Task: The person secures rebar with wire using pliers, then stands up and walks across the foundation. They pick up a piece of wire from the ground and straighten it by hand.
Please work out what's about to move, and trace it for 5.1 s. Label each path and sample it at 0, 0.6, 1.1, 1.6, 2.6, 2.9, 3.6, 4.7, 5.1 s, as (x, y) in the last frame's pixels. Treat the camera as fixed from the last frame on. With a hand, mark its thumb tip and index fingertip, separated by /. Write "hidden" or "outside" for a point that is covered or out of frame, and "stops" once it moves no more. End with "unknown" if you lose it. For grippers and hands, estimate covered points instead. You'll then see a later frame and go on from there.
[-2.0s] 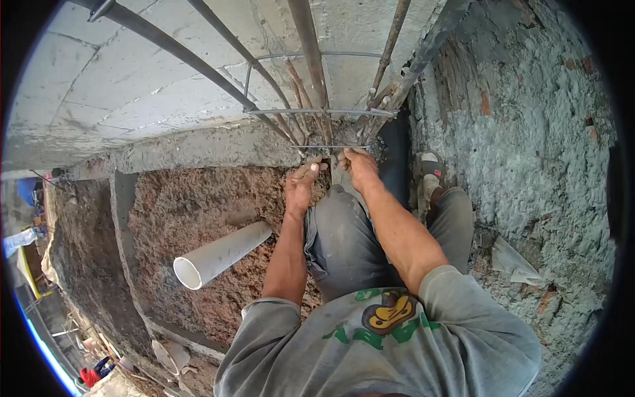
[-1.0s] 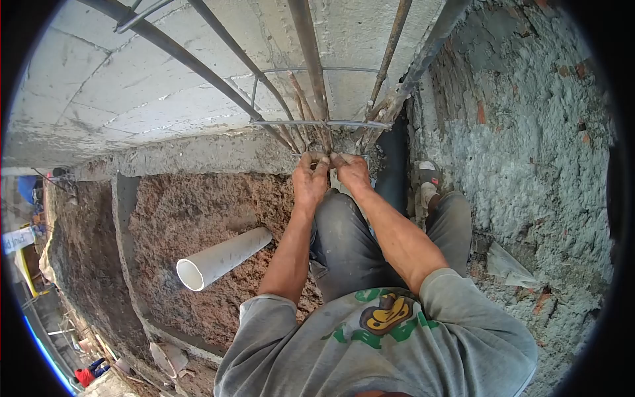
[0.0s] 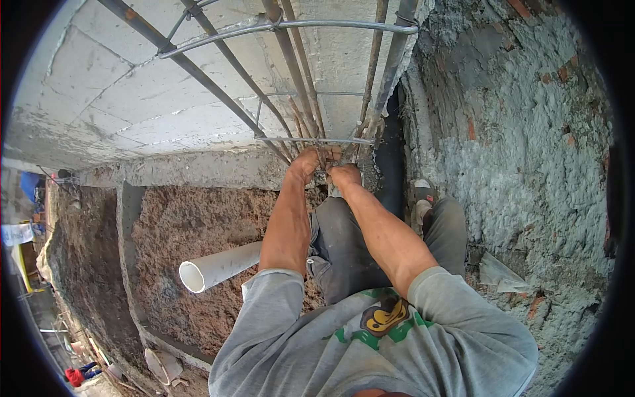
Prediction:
long-handled steel pliers: (362, 137) (362, 137) (362, 137) (362, 137) (362, 137) (362, 137) (452, 92) (340, 206) (347, 204)
thin tie wire: (325, 167) (325, 169) (324, 169) (327, 177) (332, 180) (325, 176) (319, 176) (322, 179) hidden
left hand: (332, 153)/(337, 151) (315, 150)/(320, 148) (317, 166)/(315, 164) (320, 178)/(316, 171) (324, 171)/(329, 179) (326, 176)/(322, 179) (320, 178)/(321, 184) (326, 185)/(322, 190) (333, 177)/(332, 186)
right hand: (327, 166)/(335, 175) (332, 179)/(331, 162) (329, 177)/(323, 159) (335, 179)/(340, 172) (342, 188)/(341, 183) (386, 145)/(394, 126) (438, 110)/(427, 86) (332, 210)/(329, 208) (338, 207)/(340, 216)

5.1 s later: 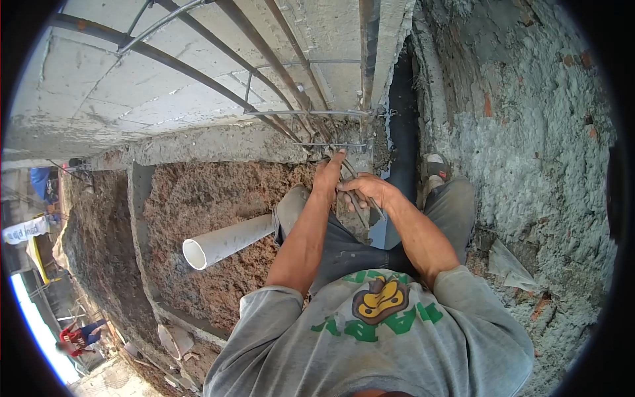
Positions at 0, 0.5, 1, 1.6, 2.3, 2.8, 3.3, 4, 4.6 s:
long-handled steel pliers: (351, 179) (349, 185) (365, 164) (354, 183) (359, 180) (371, 166) (361, 179) (356, 183) (357, 186)
left hand: (336, 150)/(336, 160) (346, 154)/(347, 168) (355, 154)/(361, 162) (346, 150)/(352, 165) (353, 151)/(360, 162) (353, 139)/(363, 151) (359, 160)/(368, 172) (349, 159)/(355, 165) (351, 151)/(356, 162)
right hand: (340, 182)/(343, 192) (356, 213)/(363, 203) (391, 183)/(386, 183) (360, 217)/(367, 213) (368, 201)/(368, 210) (395, 185)/(395, 166) (375, 206)/(377, 197) (362, 215)/(363, 214) (362, 214)/(375, 198)

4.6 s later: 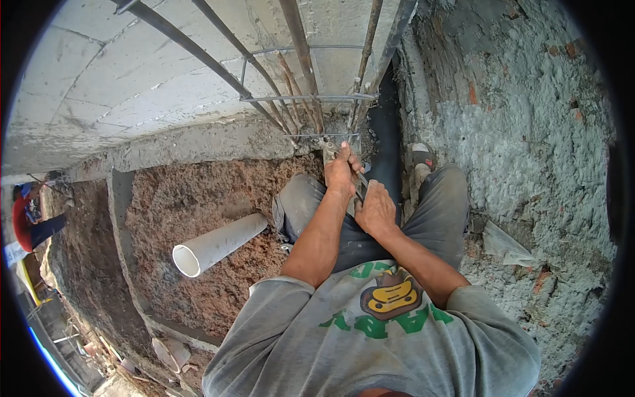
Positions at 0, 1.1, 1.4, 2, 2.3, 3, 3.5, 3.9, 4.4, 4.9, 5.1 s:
long-handled steel pliers: (352, 177) (349, 174) (351, 174) (348, 179) (351, 174) (349, 178) (351, 172) (347, 177) (359, 185) (398, 180) (397, 185)
left hand: (345, 141)/(350, 152) (343, 138)/(349, 153) (342, 143)/(347, 154) (341, 148)/(348, 147) (348, 147)/(351, 151) (341, 144)/(352, 147) (345, 147)/(347, 154) (341, 150)/(337, 155) (231, 111)/(224, 105) (193, 45)/(231, 54) (194, 42)/(230, 62)
right hand: (360, 204)/(372, 187) (361, 204)/(371, 189) (358, 205)/(367, 192) (355, 197)/(347, 205) (360, 210)/(373, 185) (356, 187)/(353, 205) (354, 192)/(356, 205) (351, 204)/(360, 197) (366, 201)/(370, 214) (400, 201)/(400, 212) (402, 201)/(400, 212)

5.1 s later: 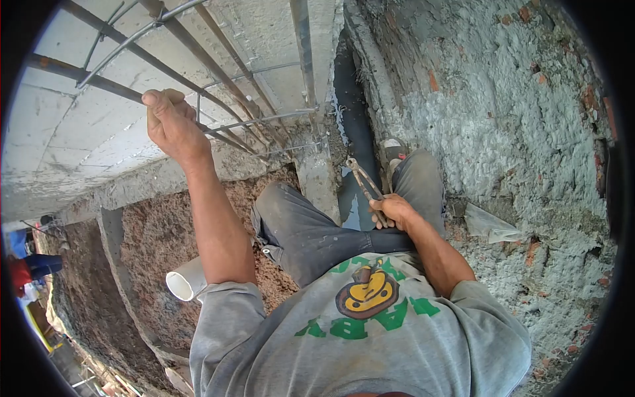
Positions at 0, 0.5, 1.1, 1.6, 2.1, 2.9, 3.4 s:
long-handled steel pliers: (365, 185) (377, 129) (312, 184) (317, 173) (322, 168) (579, 59) outside
right hand: (372, 200)/(372, 210) (381, 142)/(378, 133) (339, 190)/(323, 177) (342, 176)/(331, 165) (341, 178)/(333, 164) unknown

